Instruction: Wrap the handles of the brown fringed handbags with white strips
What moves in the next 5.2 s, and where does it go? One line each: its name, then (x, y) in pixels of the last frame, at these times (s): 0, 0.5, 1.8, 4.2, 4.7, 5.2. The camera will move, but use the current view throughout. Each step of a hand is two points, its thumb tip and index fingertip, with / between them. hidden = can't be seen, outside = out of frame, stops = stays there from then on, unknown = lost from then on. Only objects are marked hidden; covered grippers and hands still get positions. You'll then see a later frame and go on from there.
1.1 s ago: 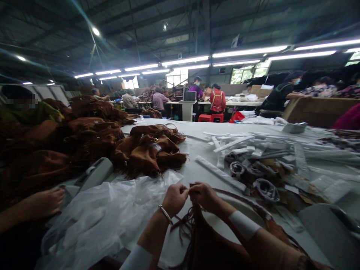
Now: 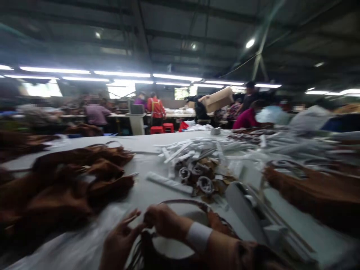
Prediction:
brown fringed handbag: (183, 262) outside (217, 249) hidden hidden outside
coiled strap in white wrapping: (205, 184) (205, 184) (203, 181) hidden hidden (196, 211)
left hand: (150, 208)/(148, 212) (142, 227)/(145, 228) (172, 202)/(174, 207) unknown
right hand: (142, 229)/(145, 232) (140, 222)/(136, 227) (197, 191)/(199, 189) (217, 208)/(214, 192) unknown

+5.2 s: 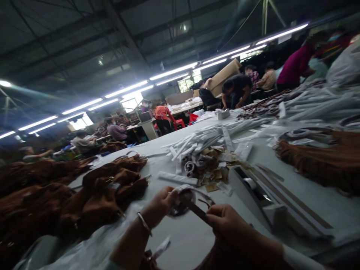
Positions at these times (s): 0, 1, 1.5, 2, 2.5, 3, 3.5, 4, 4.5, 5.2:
brown fringed handbag: (217, 261) outside (206, 266) (212, 266) (214, 254) (212, 259) (213, 253) (208, 258) (209, 256) (212, 255)
coiled strap in white wrapping: (181, 201) (180, 204) (177, 202) (174, 209) (175, 211) (179, 211) (177, 215) (173, 223) (175, 219) (178, 224)
brown cardboard strip: (198, 212) (189, 220) (184, 216) (166, 197) (173, 195) (173, 200) (175, 203) (171, 215) (174, 212) hidden
left hand: (178, 189)/(178, 195) (175, 191)/(173, 188) unknown
right hand: (204, 215)/(210, 223) (185, 215)/(190, 223) (176, 200)/(180, 208) (182, 224)/(162, 221) (174, 196)/(176, 203) (188, 174)/(191, 186) (170, 204)/(173, 206) (167, 203)/(170, 211) (170, 201)/(178, 208) (174, 205)/(179, 212)

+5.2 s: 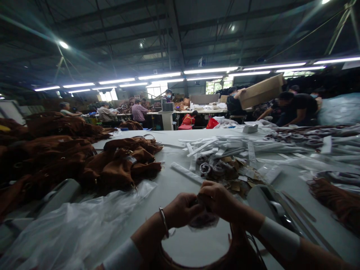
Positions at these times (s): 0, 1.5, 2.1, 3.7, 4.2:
brown fringed handbag: (239, 259) outside outside outside outside
coiled strap in white wrapping: (202, 215) (208, 220) (210, 222) (210, 227) (212, 230)
left hand: (205, 208)/(201, 214) (215, 215)/(211, 218) (217, 214)/(218, 219) (213, 216)/(213, 216) (214, 210)/(213, 218)
right hand: (200, 197)/(204, 205) (207, 216)/(204, 207) (212, 222)/(204, 204) (217, 213)/(222, 221) (215, 212)/(214, 214)

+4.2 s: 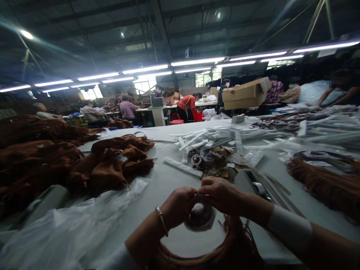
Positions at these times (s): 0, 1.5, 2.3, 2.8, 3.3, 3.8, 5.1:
brown fringed handbag: (236, 255) (237, 251) (241, 250) (244, 255) (243, 256) (247, 259) (225, 262)
coiled strap in white wrapping: (199, 214) (203, 210) (201, 210) (199, 215) (196, 204) stops
left hand: (201, 197)/(200, 204) (202, 197)/(201, 199) (201, 194)/(198, 191) (200, 194)/(203, 194) (198, 193)/(195, 185) (198, 192)/(193, 183) (193, 198)/(195, 180)
right hand: (202, 199)/(202, 200) (199, 185)/(209, 193) (203, 197)/(199, 198) (205, 200)/(199, 200) (259, 192)/(249, 180) (289, 206)/(287, 211) (195, 190)/(200, 200)

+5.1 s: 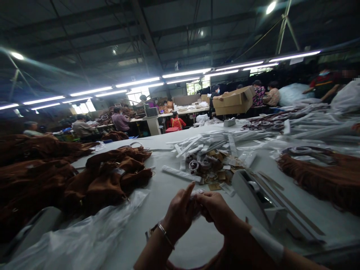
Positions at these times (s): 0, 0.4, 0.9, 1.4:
brown fringed handbag: (228, 261) (226, 267) (229, 267) outside
left hand: (193, 202)/(193, 185) (193, 197)/(195, 188) (194, 193)/(194, 185) (193, 197)/(192, 179)
right hand: (194, 194)/(200, 204) (193, 196)/(196, 201) (199, 199)/(199, 190) (191, 191)/(190, 189)

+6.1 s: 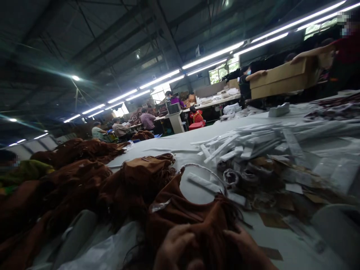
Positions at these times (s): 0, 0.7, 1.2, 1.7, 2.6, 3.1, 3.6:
brown fringed handbag: (191, 225) outside outside outside outside outside outside
left hand: (197, 256)/(195, 235) outside/(179, 245) unknown

